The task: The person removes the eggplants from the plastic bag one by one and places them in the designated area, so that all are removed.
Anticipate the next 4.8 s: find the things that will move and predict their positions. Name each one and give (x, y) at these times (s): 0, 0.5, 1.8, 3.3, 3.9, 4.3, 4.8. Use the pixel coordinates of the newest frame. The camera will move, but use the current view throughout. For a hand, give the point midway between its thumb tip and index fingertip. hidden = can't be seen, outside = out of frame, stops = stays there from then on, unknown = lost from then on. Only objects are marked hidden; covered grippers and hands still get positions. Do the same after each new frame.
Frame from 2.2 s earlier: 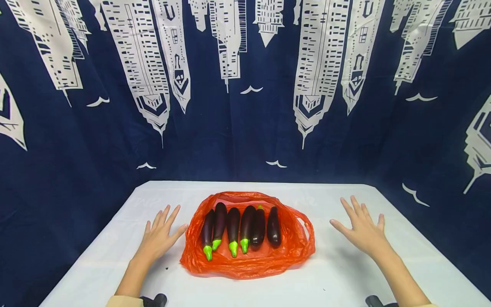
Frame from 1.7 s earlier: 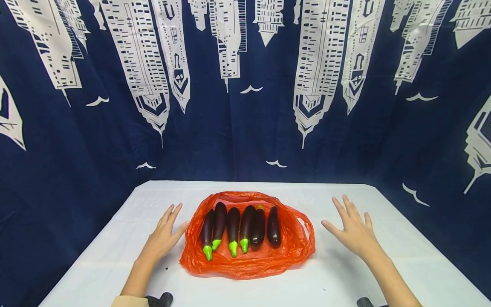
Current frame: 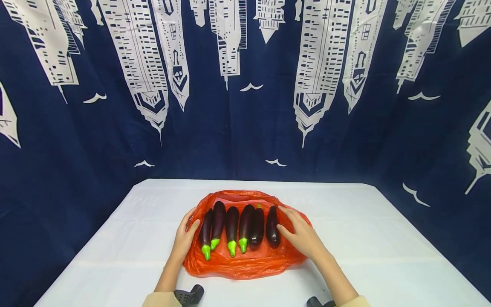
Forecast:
dark purple eggplant: (272, 227) (273, 226) (271, 228) (276, 221) (294, 210) (306, 203) (314, 200)
right hand: (282, 218) (275, 223) (272, 240) (278, 233) (296, 223) (307, 213) (315, 210)

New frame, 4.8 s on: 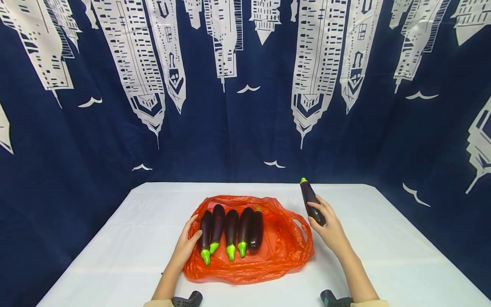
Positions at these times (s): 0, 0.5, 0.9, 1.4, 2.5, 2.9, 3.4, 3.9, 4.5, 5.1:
dark purple eggplant: (312, 202) (310, 216) (309, 220) (310, 223) stops
right hand: (313, 212) (311, 223) (310, 226) (311, 229) (315, 201) (299, 201) (280, 210) (263, 221) (254, 241) (257, 244)

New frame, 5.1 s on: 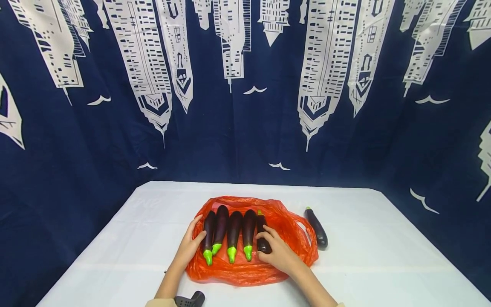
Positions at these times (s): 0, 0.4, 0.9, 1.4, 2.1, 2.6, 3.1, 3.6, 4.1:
dark purple eggplant: (262, 232) (264, 234) (260, 231) (264, 228) (294, 210) (310, 208) (319, 213) (329, 219) (327, 222)
right hand: (261, 246) (264, 249) (262, 248) (267, 249) (296, 225) (311, 221) (325, 223) (333, 227) (333, 229)

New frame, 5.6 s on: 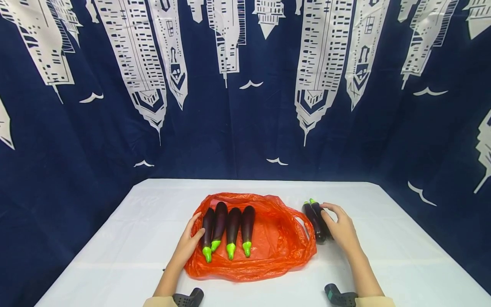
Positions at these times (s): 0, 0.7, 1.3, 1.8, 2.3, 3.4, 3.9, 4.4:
right hand: (327, 207) (305, 202) (281, 212) (266, 224) (261, 229) (251, 236) (244, 243) (251, 242)

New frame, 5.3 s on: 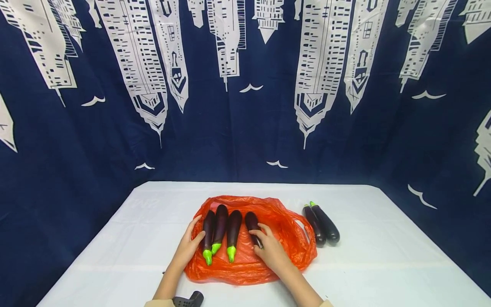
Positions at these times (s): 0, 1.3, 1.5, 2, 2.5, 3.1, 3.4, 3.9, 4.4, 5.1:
dark purple eggplant: (254, 231) (274, 223) (279, 220) (302, 208) (326, 212) (340, 220) (340, 222) stops
right hand: (257, 239) (279, 226) (286, 225) (308, 212) (333, 214) (348, 222) (348, 225) (347, 222) (348, 220) (340, 212)

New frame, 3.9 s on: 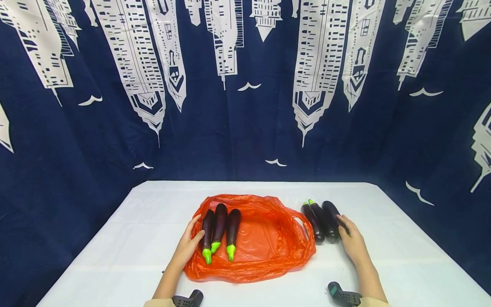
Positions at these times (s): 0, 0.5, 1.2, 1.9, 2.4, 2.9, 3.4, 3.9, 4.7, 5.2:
right hand: (345, 220) (346, 218) (338, 210) (310, 205) (290, 210) (271, 217) (250, 229) (237, 238) (236, 251) (241, 246)

